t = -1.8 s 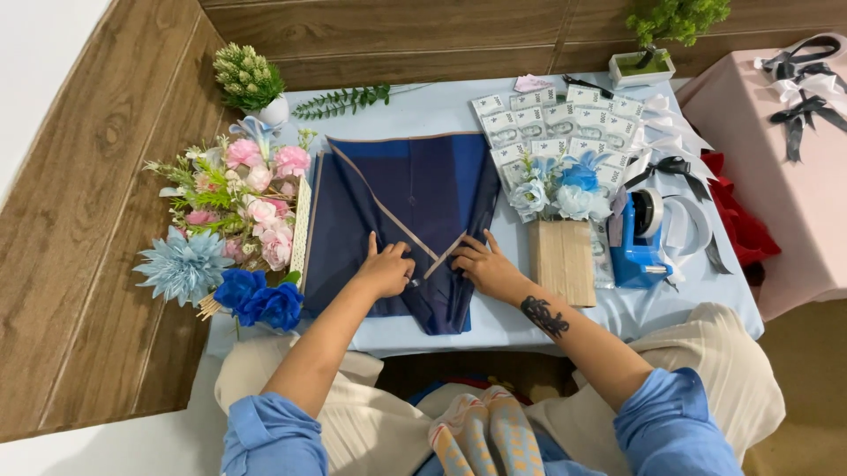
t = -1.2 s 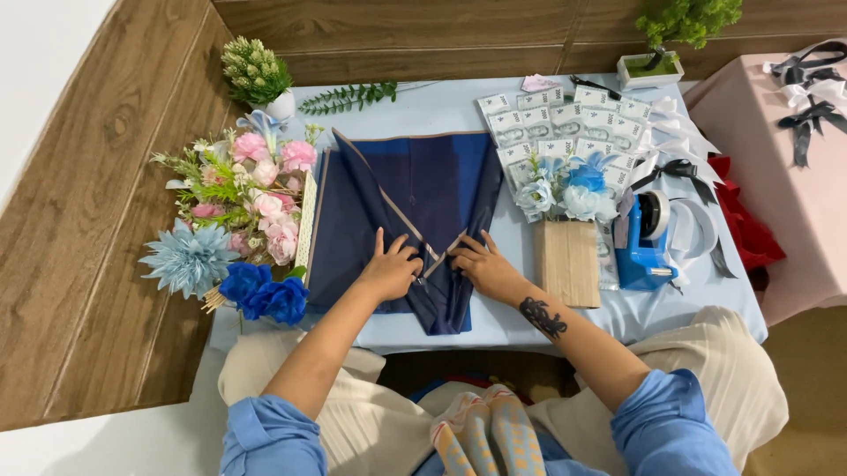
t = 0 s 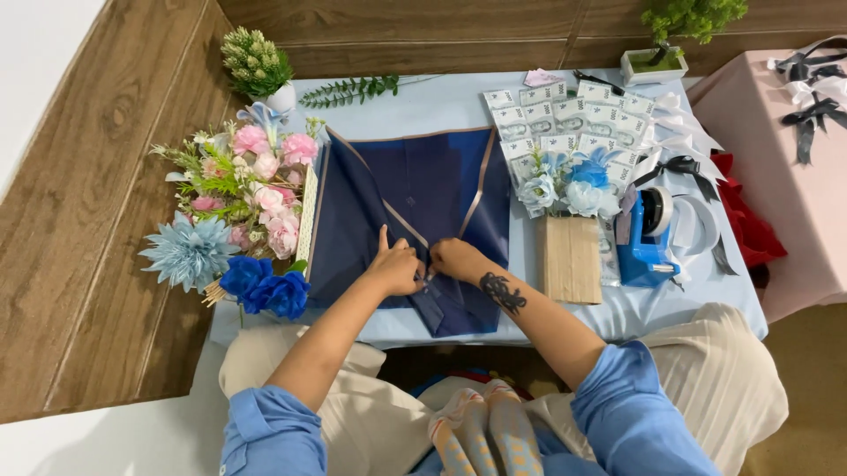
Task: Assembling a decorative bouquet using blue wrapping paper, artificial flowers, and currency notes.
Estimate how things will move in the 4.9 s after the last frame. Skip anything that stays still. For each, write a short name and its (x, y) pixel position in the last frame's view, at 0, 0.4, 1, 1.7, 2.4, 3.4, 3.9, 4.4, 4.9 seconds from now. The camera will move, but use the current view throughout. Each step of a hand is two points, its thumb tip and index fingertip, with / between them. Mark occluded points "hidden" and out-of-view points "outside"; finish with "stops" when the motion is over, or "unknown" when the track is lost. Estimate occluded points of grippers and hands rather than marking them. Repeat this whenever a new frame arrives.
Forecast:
left hand: (421, 283)/(418, 279) (410, 287)/(405, 288) (425, 265)/(430, 241) (435, 265)/(436, 262) (431, 261)/(432, 260) (421, 259)/(426, 251) (405, 247)/(411, 239) (420, 239)/(401, 213) (405, 235)/(402, 233)
right hand: (433, 265)/(436, 264) (431, 266)/(437, 264) (453, 257)/(441, 249) (449, 261)/(450, 261) (457, 261)/(456, 259) (450, 249)/(448, 251) (426, 246)/(418, 241) (440, 234)/(433, 227) (471, 232)/(471, 235)

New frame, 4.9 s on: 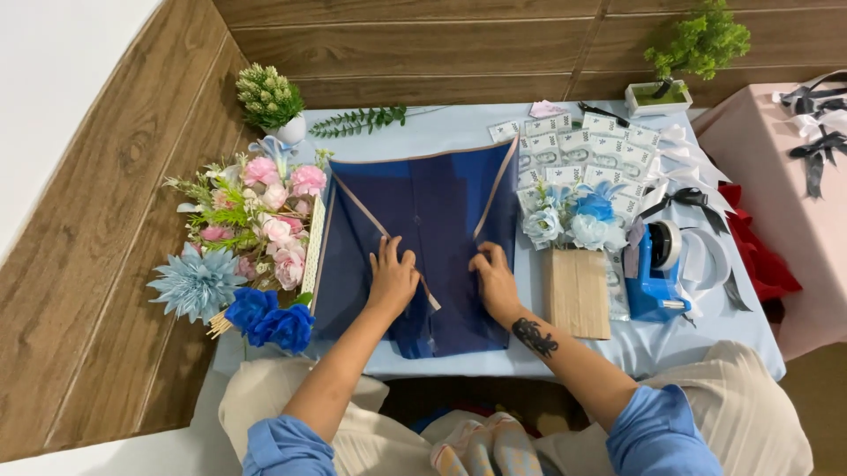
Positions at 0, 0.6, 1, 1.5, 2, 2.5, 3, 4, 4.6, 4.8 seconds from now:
left hand: (412, 269)/(409, 267) (440, 270)/(432, 254) (432, 271)/(425, 248) (436, 267)/(429, 245) (429, 266)/(426, 246) (424, 264)/(420, 244) (428, 264)/(414, 238) (431, 264)/(416, 243) (454, 299)/(416, 245) (451, 302)/(416, 244)
right hand: (478, 267)/(477, 271) (460, 271)/(461, 276) (455, 271)/(467, 245) (449, 273)/(466, 247) (463, 263)/(467, 243) (469, 262)/(474, 242) (461, 261)/(485, 227) (460, 259)/(488, 226) (460, 255)/(486, 225) (462, 241)/(487, 213)

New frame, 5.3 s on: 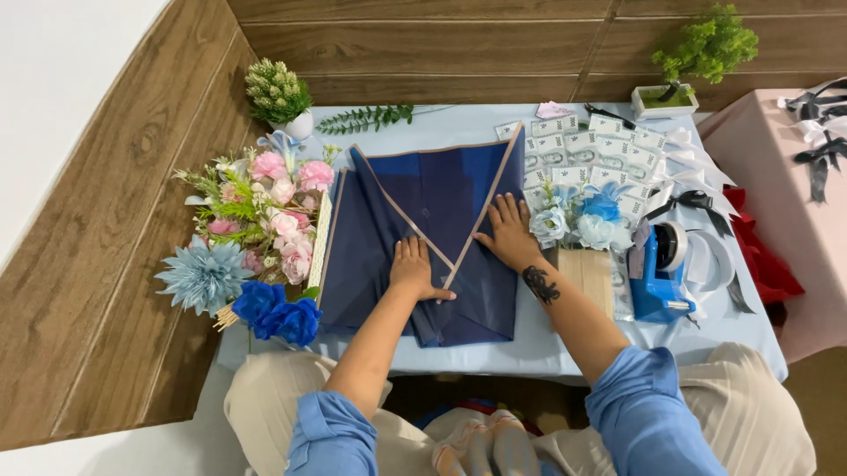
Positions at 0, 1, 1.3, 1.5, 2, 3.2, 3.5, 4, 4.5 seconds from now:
left hand: (455, 301)/(421, 242) (455, 299)/(422, 241) (454, 300)/(423, 241) (453, 299)/(423, 241) (454, 299)/(423, 240) (451, 272)/(425, 239) (454, 287)/(455, 269) (490, 317)/(493, 294) (495, 325)/(505, 301)
right hand: (472, 234)/(488, 208) (453, 272)/(447, 270) (447, 276)/(442, 273) (446, 276)/(442, 275) (445, 278)/(442, 276) (507, 248)/(507, 248) (518, 260)/(520, 257) (522, 276)/(514, 269) (514, 280)/(512, 282)

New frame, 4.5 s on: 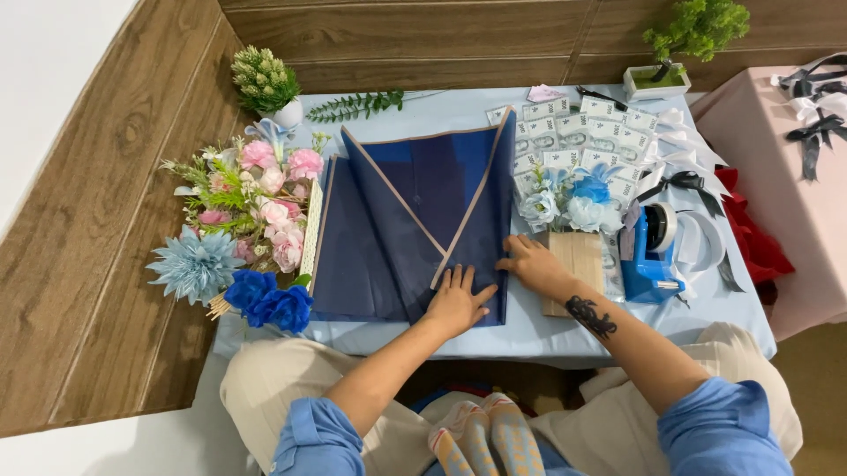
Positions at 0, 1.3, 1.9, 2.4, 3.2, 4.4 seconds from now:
left hand: (486, 309)/(495, 286) (400, 283)/(409, 281) (408, 289)/(425, 284) (418, 278)/(424, 279) (427, 275)/(435, 275) (430, 274)/(437, 275)
right hand: (505, 264)/(502, 266) (495, 272)/(493, 272) (496, 273)/(494, 276) (494, 274)/(492, 271) (491, 274)/(486, 267) (486, 271)/(482, 259)

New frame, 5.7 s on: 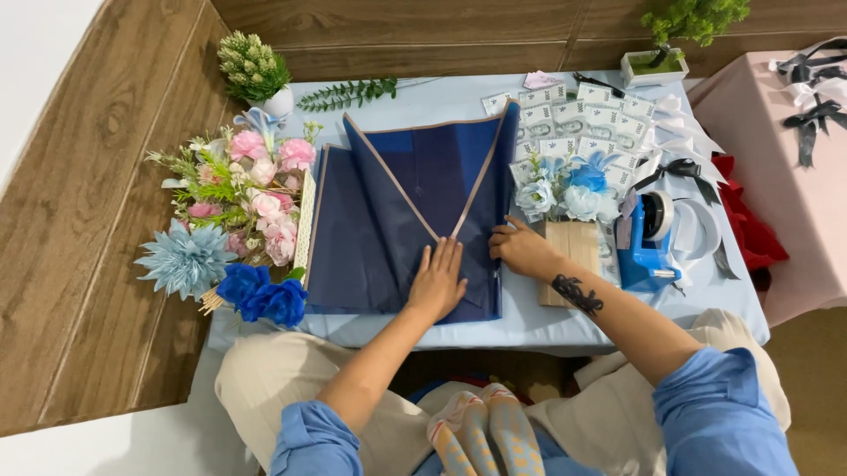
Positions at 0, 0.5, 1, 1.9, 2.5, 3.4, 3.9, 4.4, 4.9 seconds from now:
left hand: (465, 281)/(459, 245) (484, 293)/(479, 256) (472, 272)/(472, 266) (486, 290)/(476, 290) (484, 290)/(474, 289) (482, 291)/(472, 289) (483, 290)/(470, 282) (485, 293)/(474, 270) (471, 287)/(467, 268)
right hand: (501, 256)/(494, 255) (488, 250)/(488, 251) (487, 249)/(487, 251) (483, 253)/(484, 255) (493, 243)/(486, 238) (485, 246)/(472, 219) (484, 246)/(473, 218) (484, 246)/(475, 222) (474, 265)/(473, 259)

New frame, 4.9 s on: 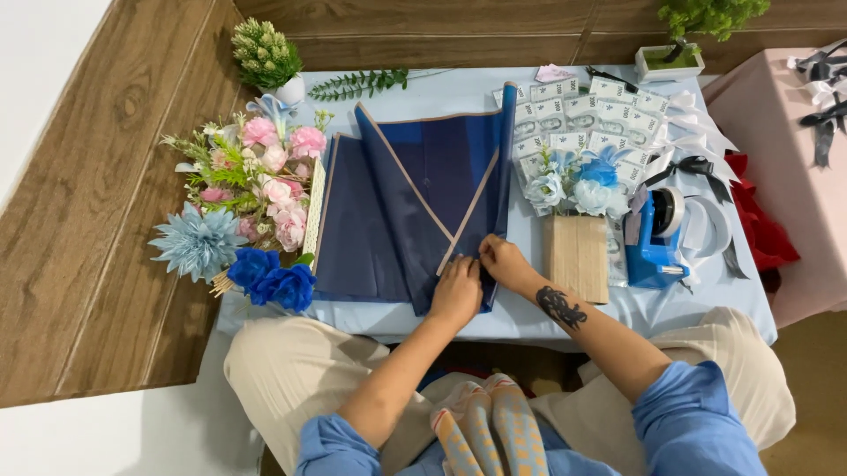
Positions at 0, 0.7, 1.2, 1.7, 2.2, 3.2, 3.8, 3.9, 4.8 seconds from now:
left hand: (477, 279)/(475, 260) (401, 271)/(411, 269) (408, 264)/(416, 265) (418, 260)/(430, 256) (421, 265)/(425, 255) (397, 257)/(395, 239) (414, 268)/(412, 273) (417, 269)/(413, 271) (408, 268)/(420, 263)
right hand: (481, 257)/(481, 251) (469, 266)/(478, 259) (468, 267)/(476, 261) (467, 267)/(475, 262) (462, 263)/(458, 261) (432, 271)/(426, 265) (423, 276)/(419, 273) (421, 279)/(419, 275) (425, 275)/(425, 277)

